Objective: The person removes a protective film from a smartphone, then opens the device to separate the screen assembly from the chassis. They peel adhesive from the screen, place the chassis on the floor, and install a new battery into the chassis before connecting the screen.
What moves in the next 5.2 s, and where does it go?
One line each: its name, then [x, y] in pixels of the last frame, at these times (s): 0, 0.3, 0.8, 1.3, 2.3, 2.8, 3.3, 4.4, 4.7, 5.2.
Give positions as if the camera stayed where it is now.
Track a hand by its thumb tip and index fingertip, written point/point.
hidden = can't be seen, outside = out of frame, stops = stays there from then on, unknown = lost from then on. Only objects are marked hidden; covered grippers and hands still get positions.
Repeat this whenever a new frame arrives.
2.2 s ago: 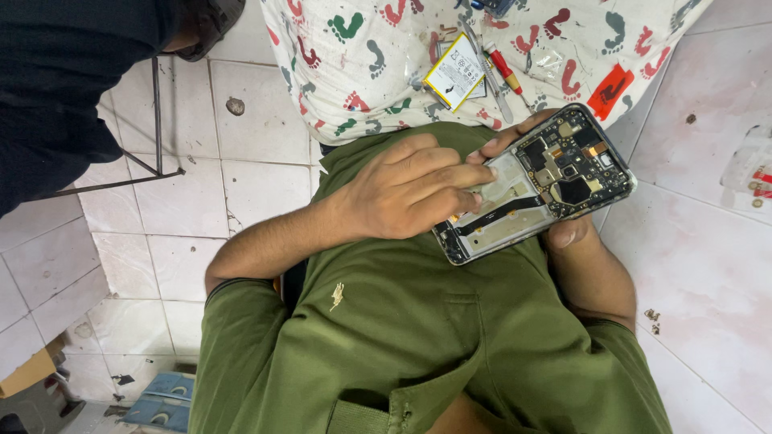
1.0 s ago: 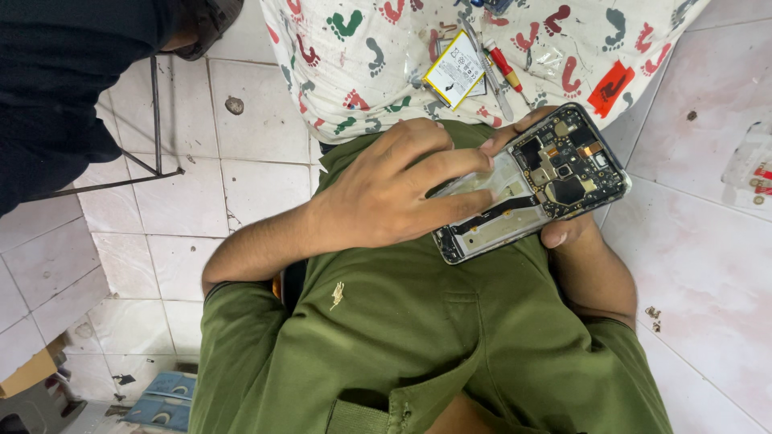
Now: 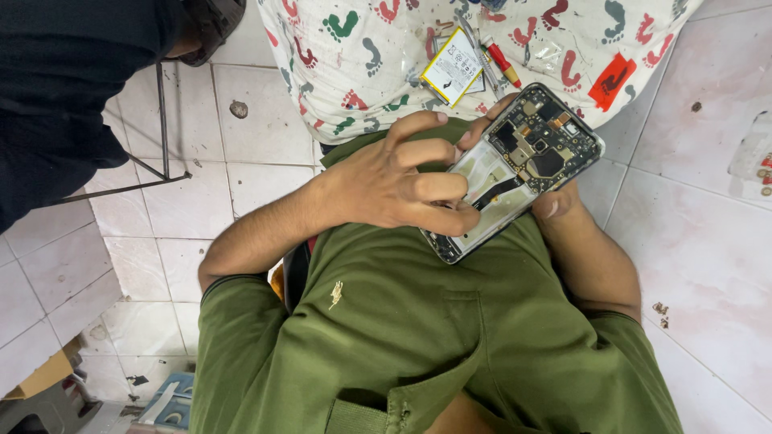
blue-edged phone chassis: [509, 175] [507, 174] [516, 180] [580, 151] [543, 154] [586, 143] [506, 139] [459, 148] [453, 154] [439, 149]
phone screen assembly: hidden hidden hidden hidden hidden hidden [537, 140] [525, 173] [535, 180] [561, 185]
small translucent film piece: hidden hidden [453, 192] [393, 127] hidden hidden hidden hidden hidden hidden
left hand: [460, 193]/[459, 221] [448, 192]/[459, 215] [433, 193]/[437, 214] [401, 140]/[376, 130] [472, 174]/[489, 165] [460, 217]/[474, 157] [481, 213]/[505, 95] [464, 225]/[471, 120] [464, 226]/[457, 135] [459, 221]/[432, 133]
right hand: [547, 208]/[497, 109] [547, 199]/[493, 108] [574, 217]/[500, 115] [647, 209]/[579, 84] [572, 187]/[542, 88] [635, 159]/[593, 63] [489, 206]/[531, 94] [492, 233]/[557, 120] [502, 244]/[572, 122] [529, 242]/[606, 123]

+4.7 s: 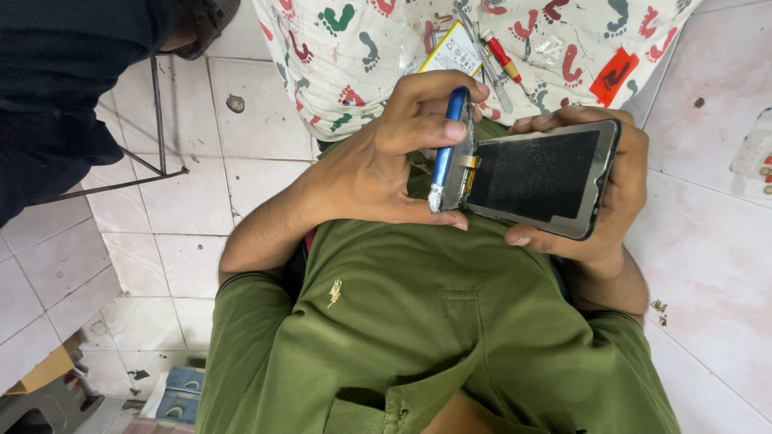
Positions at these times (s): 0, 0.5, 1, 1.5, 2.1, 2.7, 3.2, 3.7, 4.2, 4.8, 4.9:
blue-edged phone chassis: [454, 151] [439, 145] [428, 139] [417, 133] [409, 134] [403, 137] [413, 140] [435, 124] [418, 128] [413, 140] [411, 139]
phone screen assembly: [538, 176] [564, 181] [580, 181] [608, 177] [623, 173] [626, 169] [550, 103] [511, 82] [482, 98] [501, 99] [504, 98]
left hand: [466, 224]/[457, 131] [461, 219]/[431, 129] [457, 214]/[404, 120] [453, 211]/[367, 112] [452, 206]/[340, 111] [447, 207]/[323, 118] [430, 177]/[410, 148] [431, 148]/[455, 130] [427, 156]/[418, 128] [433, 164]/[423, 143] [434, 166]/[420, 143]
right hand: [504, 241]/[576, 116] [531, 239]/[612, 117] [555, 245]/[636, 117] [582, 237]/[672, 110] [623, 244]/[707, 107] [635, 246]/[731, 119] [576, 140]/[660, 51] [470, 115]/[524, 55] [438, 83]/[453, 53] [443, 92]/[452, 39] [452, 82]/[444, 40]

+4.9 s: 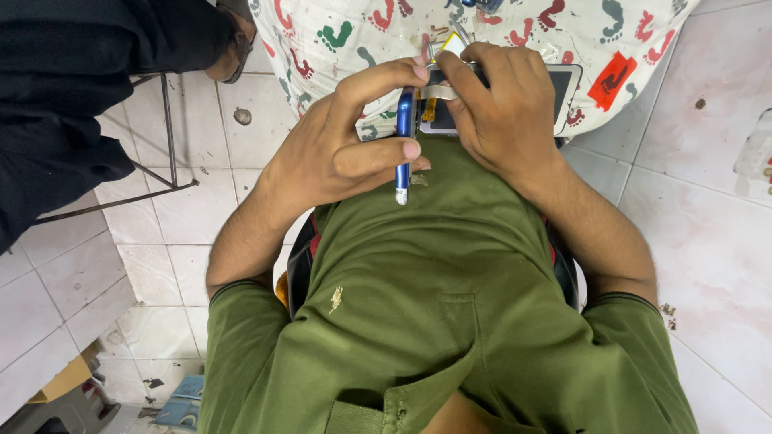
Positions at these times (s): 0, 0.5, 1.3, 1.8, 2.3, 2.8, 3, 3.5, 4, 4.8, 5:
blue-edged phone chassis: [404, 141] [400, 135] [391, 138] [365, 133] [297, 104] [296, 82] [294, 81] [373, 42] [354, 54] stops
phone screen assembly: [497, 99] [497, 101] [491, 131] [492, 133] [513, 114] [538, 89] [550, 92] [568, 92] [516, 121] [506, 134] [501, 143]
left hand: [428, 167]/[410, 144] [429, 170]/[398, 133] [417, 186]/[381, 137] [410, 175]/[320, 126] [291, 210]/[208, 53] [319, 159]/[285, 26] [294, 146]/outside [388, 85]/outside [460, 120]/[472, 97] [459, 131]/[460, 114] [453, 145]/[454, 126]
right hand: [446, 84]/[435, 43] [451, 91]/[420, 56] [461, 115]/[469, 95] [473, 112]/[481, 93] [509, 83]/[519, 69] [550, 73]/[556, 49] [564, 80]/[572, 52] [596, 85]/[604, 55] [547, 115]/[571, 95] [531, 138]/[569, 115] [525, 143]/[562, 121]

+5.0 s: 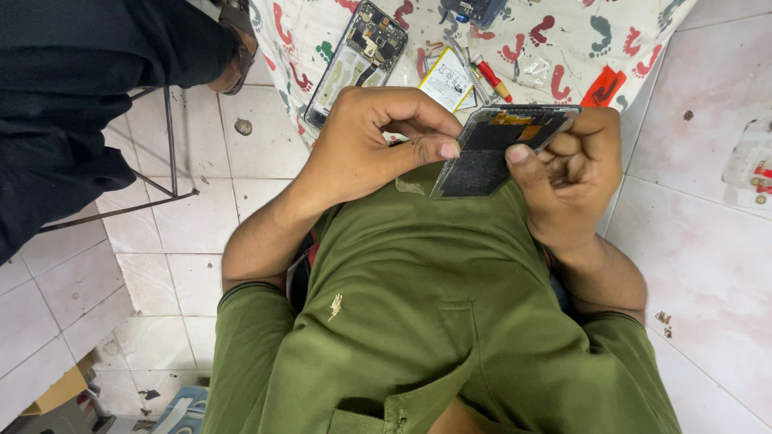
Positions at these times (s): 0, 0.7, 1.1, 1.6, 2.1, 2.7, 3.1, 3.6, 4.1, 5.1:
phone screen assembly: [497, 148] [490, 156] [492, 147] [491, 148] [493, 144] [498, 134] [512, 126] [474, 126] [414, 149] [428, 171]
left hand: [451, 150]/[451, 132] [449, 155]/[443, 142] [444, 133]/[446, 121] [437, 133]/[445, 120] [435, 129]/[444, 125] [425, 110]/[433, 107] [436, 106]/[458, 70] [403, 108]/[395, 91] [404, 121]/[407, 109] [421, 144]/[419, 126]
right hand: [519, 149]/[554, 128] [512, 156]/[545, 138] [511, 150]/[546, 129] [510, 152]/[543, 131] [518, 147]/[549, 126] [524, 130]/[551, 111] [542, 114]/[566, 89] [505, 165]/[542, 137] [467, 175]/[459, 156] [478, 172]/[459, 168]

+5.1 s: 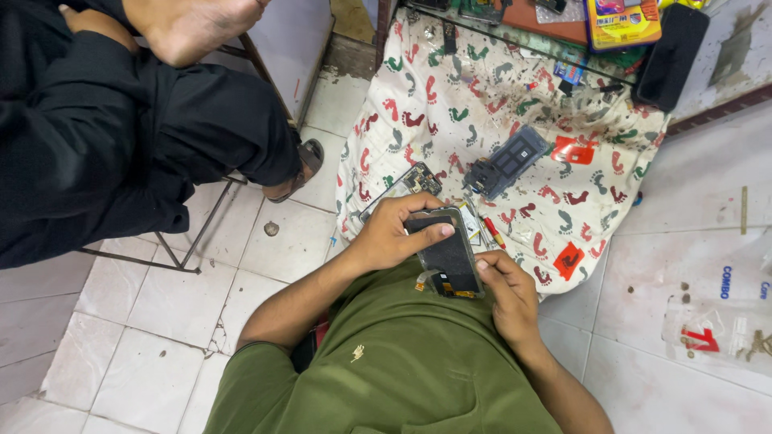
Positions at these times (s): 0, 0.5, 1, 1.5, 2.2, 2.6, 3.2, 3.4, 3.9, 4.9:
phone screen assembly: [445, 253] [421, 224] [400, 210] [393, 236] [429, 221] [445, 219] [453, 219] [452, 222] [468, 236] [409, 213]
left hand: [446, 231]/[443, 222] [417, 203]/[419, 196] [381, 170]/[395, 143] [376, 189]/[426, 175] [454, 214]/[426, 175] [479, 229]/[445, 194] [482, 233]/[448, 194] [479, 234]/[450, 198] [482, 240]/[452, 222] [435, 217]/[389, 196]
right hand: [479, 259]/[465, 257] [463, 243]/[467, 237] [458, 255]/[456, 234] [422, 273]/[427, 251] [460, 260]/[467, 248] [480, 253]/[487, 243] [479, 238]/[490, 228] [479, 238]/[492, 231] [466, 228]/[486, 220] [508, 200]/[502, 214]

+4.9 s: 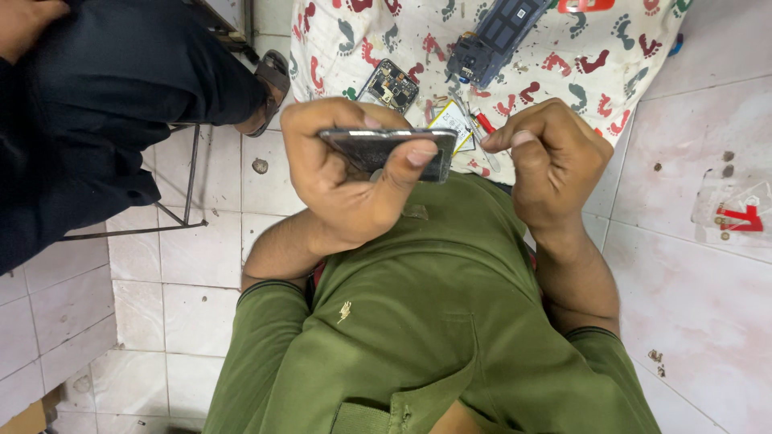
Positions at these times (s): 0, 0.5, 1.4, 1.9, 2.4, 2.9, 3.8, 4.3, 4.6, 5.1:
phone screen assembly: [388, 149] [413, 144] [446, 173] [366, 144] [377, 125] [415, 140] [405, 140] [352, 114] [373, 129] [412, 147]
left hand: [422, 151]/[360, 128] [448, 148]/[396, 113] [473, 175]/[427, 157] [400, 144]/[329, 124] [402, 110]/[340, 86] [448, 144]/[393, 110] [424, 134]/[367, 109] [339, 88]/[284, 73] [391, 116]/[329, 93] [447, 154]/[395, 123]
right hand: [520, 121]/[512, 140] [462, 162]/[469, 148] [451, 158]/[477, 151] [501, 135]/[507, 127] [466, 145]/[468, 129] [448, 163]/[461, 150] [470, 157]/[481, 152] [490, 120]/[502, 107] [448, 166]/[451, 155] [446, 167]/[458, 154]

